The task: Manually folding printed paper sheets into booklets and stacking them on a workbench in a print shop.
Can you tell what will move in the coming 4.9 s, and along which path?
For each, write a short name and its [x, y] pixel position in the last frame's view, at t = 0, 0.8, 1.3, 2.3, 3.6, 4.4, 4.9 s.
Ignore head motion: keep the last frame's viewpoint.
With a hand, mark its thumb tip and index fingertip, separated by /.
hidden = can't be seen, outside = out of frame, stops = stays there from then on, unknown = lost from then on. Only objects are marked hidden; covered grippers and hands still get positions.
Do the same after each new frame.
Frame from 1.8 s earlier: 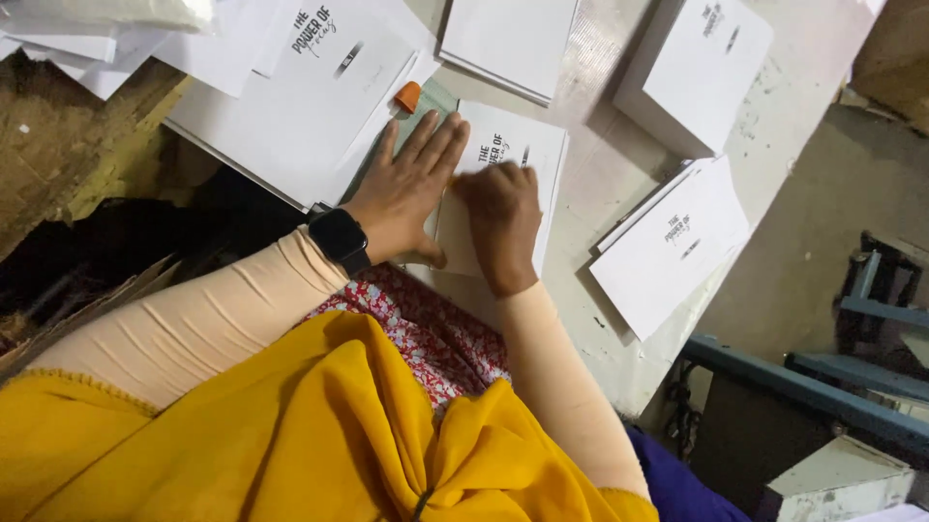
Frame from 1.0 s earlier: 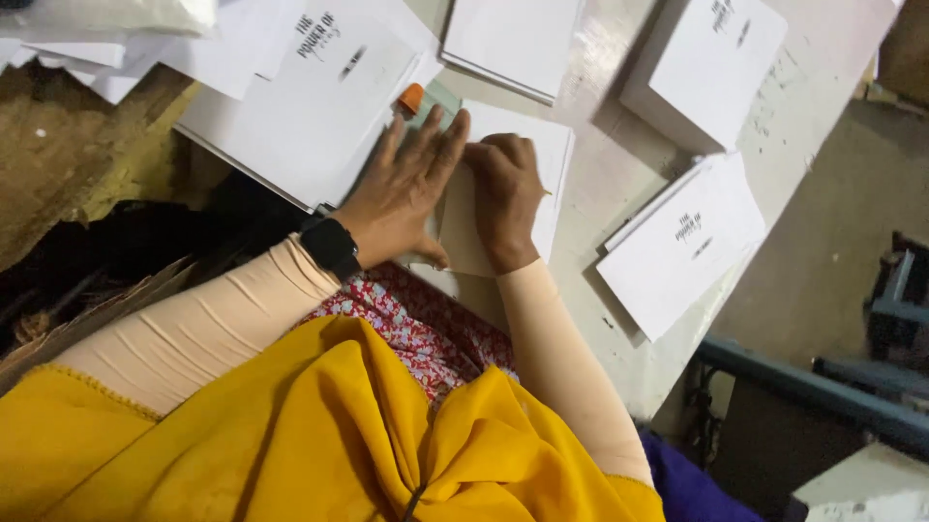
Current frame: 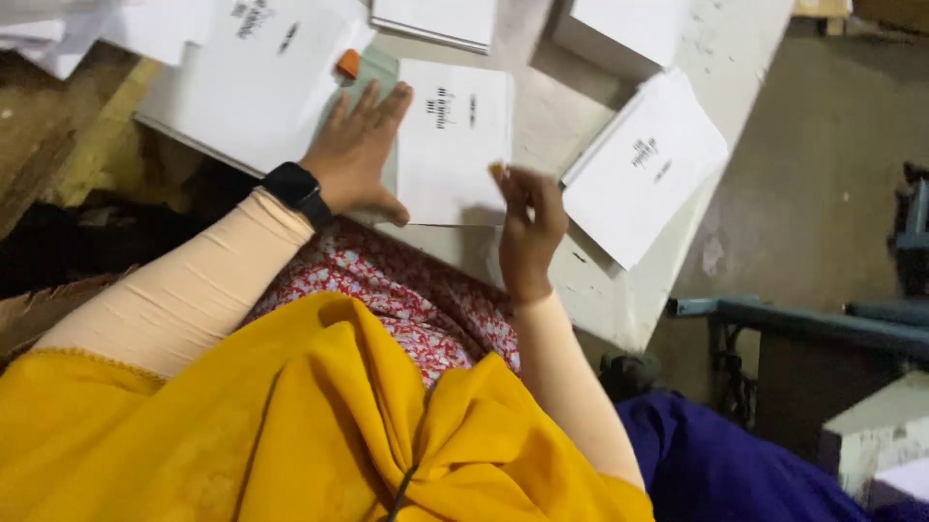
white printed booklet: [453, 142] [443, 142] [678, 146] [650, 165] stops
white printed booklet: [436, 15] [436, 15] [436, 15] [472, 64] [445, 149] stops
flat gold folding strip: [514, 191] [539, 155] stops
left hand: [408, 225]/[408, 92] [409, 235]/[411, 100] [442, 65]/[451, 3] [451, 119]/[440, 124] [416, 217]/[425, 179] stops
right hand: [506, 172]/[505, 171] [490, 194]/[509, 182] [676, 217]/[698, 220] [579, 201]/[571, 184] [465, 193]/[498, 165] [438, 189]/[406, 161] [481, 185]/[489, 175]

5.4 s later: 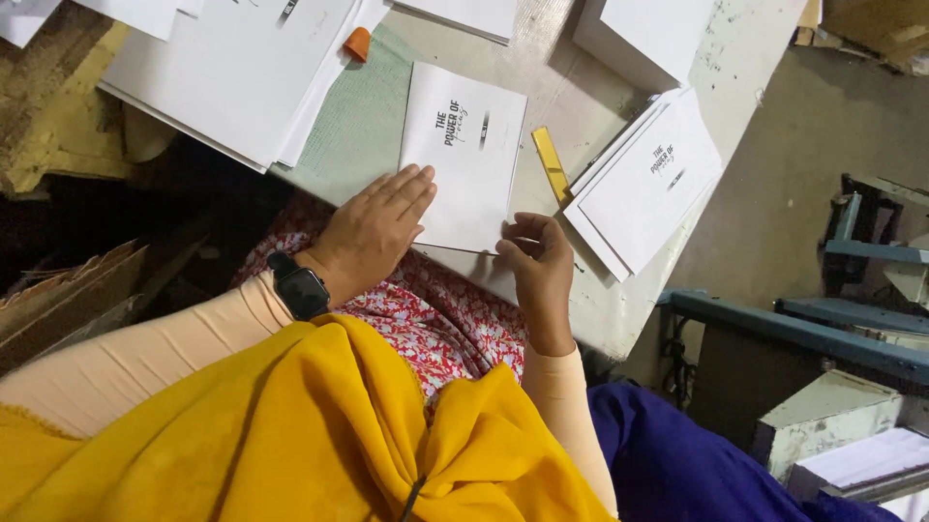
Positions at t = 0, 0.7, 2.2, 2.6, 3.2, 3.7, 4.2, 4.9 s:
left hand: [422, 227]/[435, 191] [423, 226]/[434, 190] [415, 247]/[408, 219] [417, 229]/[429, 190] [400, 102]/[437, 84] [433, 158]/[425, 98] [418, 194]/[420, 94] [399, 88]/[413, 103]
right hand: [500, 245]/[516, 218] [475, 215]/[502, 190] [400, 170]/[403, 159] [446, 101]/[406, 55] [427, 123]/[410, 111] [403, 215]/[400, 205] [399, 250]/[389, 241] [406, 191]/[404, 159]

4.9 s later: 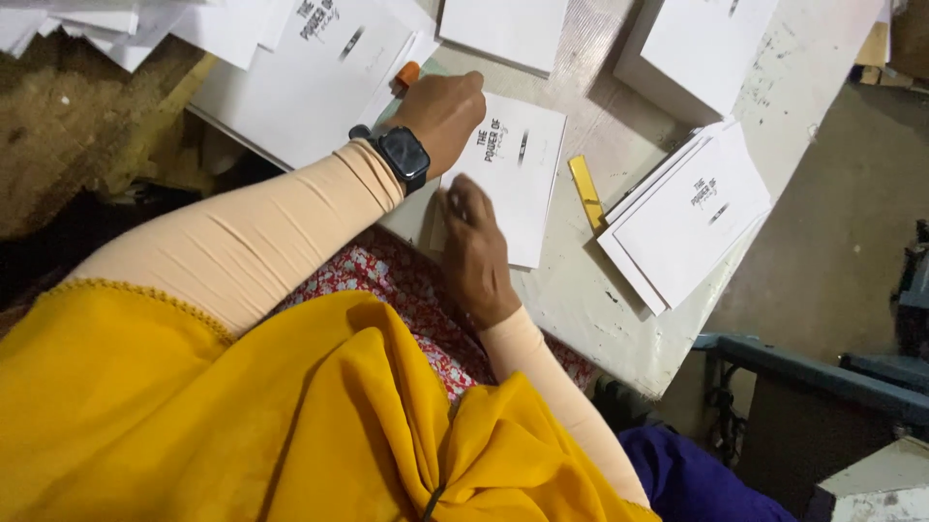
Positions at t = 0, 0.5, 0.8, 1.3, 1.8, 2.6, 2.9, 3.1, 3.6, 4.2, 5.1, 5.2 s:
white printed booklet: [502, 177] [498, 179] [500, 178] [496, 176] [498, 171] [497, 175] [504, 179] [502, 183] [502, 184] [476, 195] [691, 227] [687, 231]
white printed booklet: [504, 26] [504, 26] [504, 26] [504, 26] [504, 26] [504, 26] [504, 26] [504, 26] [504, 26] [504, 26] [504, 26] outside
flat gold folding strip: [586, 193] [586, 193] [586, 185] [510, 181] [465, 209] [509, 162] [512, 182] [506, 190] [489, 274] [607, 273] stops
left hand: [443, 117]/[454, 131] [441, 114]/[447, 135] [454, 196]/[468, 192] [435, 269]/[448, 254] [428, 266]/[444, 254] [443, 163]/[478, 147] [440, 150]/[458, 158] [455, 134]/[476, 129] [447, 153]/[477, 139] [453, 198]/[446, 183] [539, 81]/[549, 4] [531, 70]/[529, 21]
right hand: [440, 212]/[440, 182] [448, 280]/[453, 267] [585, 193]/[596, 189] [513, 181]/[501, 165] [441, 197]/[442, 195] [467, 135]/[465, 136] [471, 158]/[466, 166] [468, 175]/[462, 180] [452, 297]/[446, 290] [577, 272]/[573, 276] [718, 307]/[734, 293] [720, 305]/[733, 291]

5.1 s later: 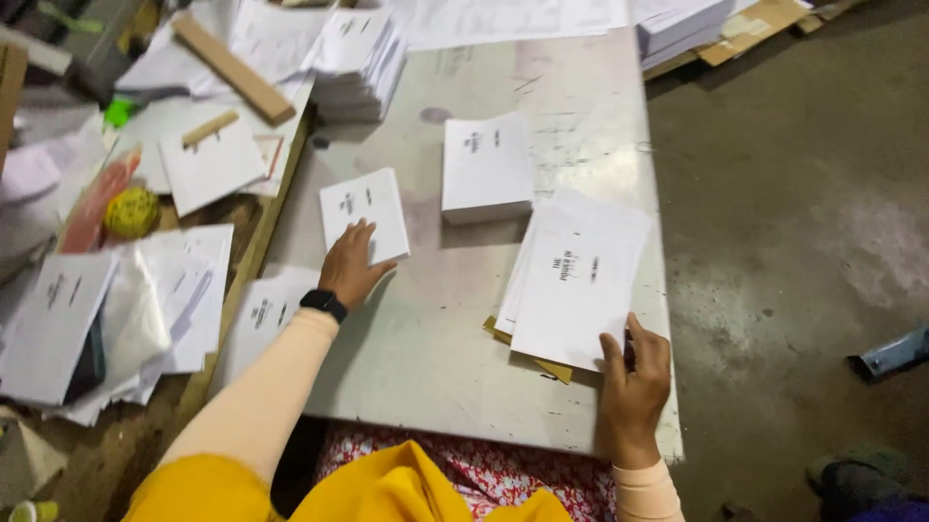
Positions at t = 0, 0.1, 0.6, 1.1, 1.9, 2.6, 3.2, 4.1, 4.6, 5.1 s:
white printed booklet: [363, 216] [363, 216] [341, 223] [398, 336] [405, 328] [407, 326] [403, 326] [392, 327] [401, 326] [403, 330]
left hand: [394, 265]/[372, 225] [387, 261]/[376, 237] [345, 254]/[341, 261] [409, 408]/[408, 391] [384, 395]/[390, 370] [389, 389]/[392, 355] [389, 390]/[386, 353] [399, 397]/[389, 383] [403, 411]/[389, 383] [397, 436]/[387, 403]
right hand: [606, 340]/[629, 316] [602, 338]/[624, 316] [574, 336]/[594, 318] [408, 360]/[445, 316] [425, 354]/[442, 314] [430, 352]/[446, 317] [423, 354]/[443, 313] [347, 358]/[345, 356] [362, 307]/[347, 296] [367, 303]/[349, 299]

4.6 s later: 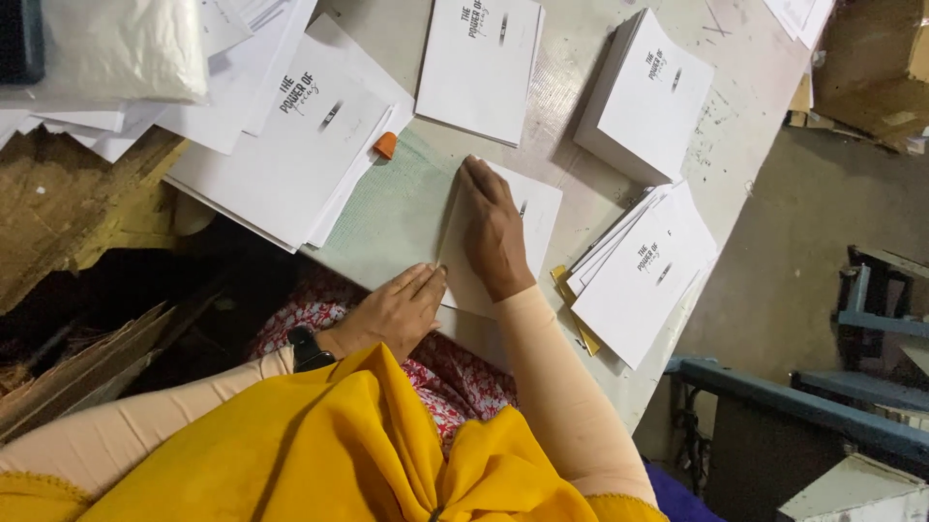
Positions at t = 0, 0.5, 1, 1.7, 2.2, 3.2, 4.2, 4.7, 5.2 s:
flat gold folding strip: [575, 310] [575, 310] [575, 310] [575, 310] [583, 318] hidden [498, 219] [511, 209] [481, 293]
left hand: [449, 319]/[447, 285] [431, 340]/[435, 303] [430, 274]/[436, 259] [449, 297]/[462, 220] [450, 297]/[461, 221] [450, 290]/[461, 219] [428, 304]/[432, 302] [421, 282]/[427, 281] [449, 205]/[470, 189]
right hand: [480, 196]/[464, 168] [485, 194]/[465, 175] [454, 271]/[439, 268] [449, 330]/[439, 337] [575, 323]/[595, 306] [552, 305]/[550, 302] [460, 197]/[470, 192] [472, 176]/[478, 182] [429, 294]/[435, 302]

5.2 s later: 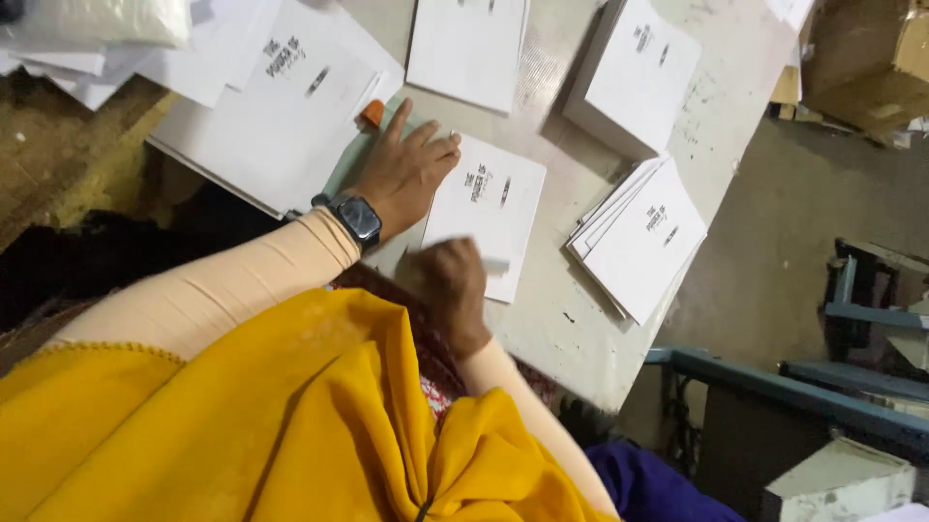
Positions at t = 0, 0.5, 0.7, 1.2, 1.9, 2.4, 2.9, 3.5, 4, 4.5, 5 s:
white printed booklet: [482, 215] [482, 215] [481, 221] [575, 222] [640, 237] stops
white printed booklet: [467, 43] [467, 43] [467, 43] [467, 43] [480, 24] [483, 224] stops
flat gold folding strip: [467, 262] [565, 317] [575, 307] stops
left hand: [433, 171]/[455, 156] [421, 222]/[450, 166] [445, 234]/[428, 178] [527, 188]/[526, 161] [491, 58]/[477, 63] [476, 313]/[476, 299] [432, 297]/[451, 276] [443, 299]/[463, 266] [441, 299]/[460, 265] [421, 302]/[431, 282] [423, 295]/[433, 274]
right hand: [415, 260]/[421, 267] [553, 269]/[560, 268] [534, 264]/[537, 257] [609, 284]/[649, 270] [661, 275]/[687, 263] [501, 260]/[536, 229] [498, 261]/[529, 240] [497, 256]/[524, 248] [491, 260]/[535, 227] [426, 264]/[424, 245] [460, 188]/[437, 162]

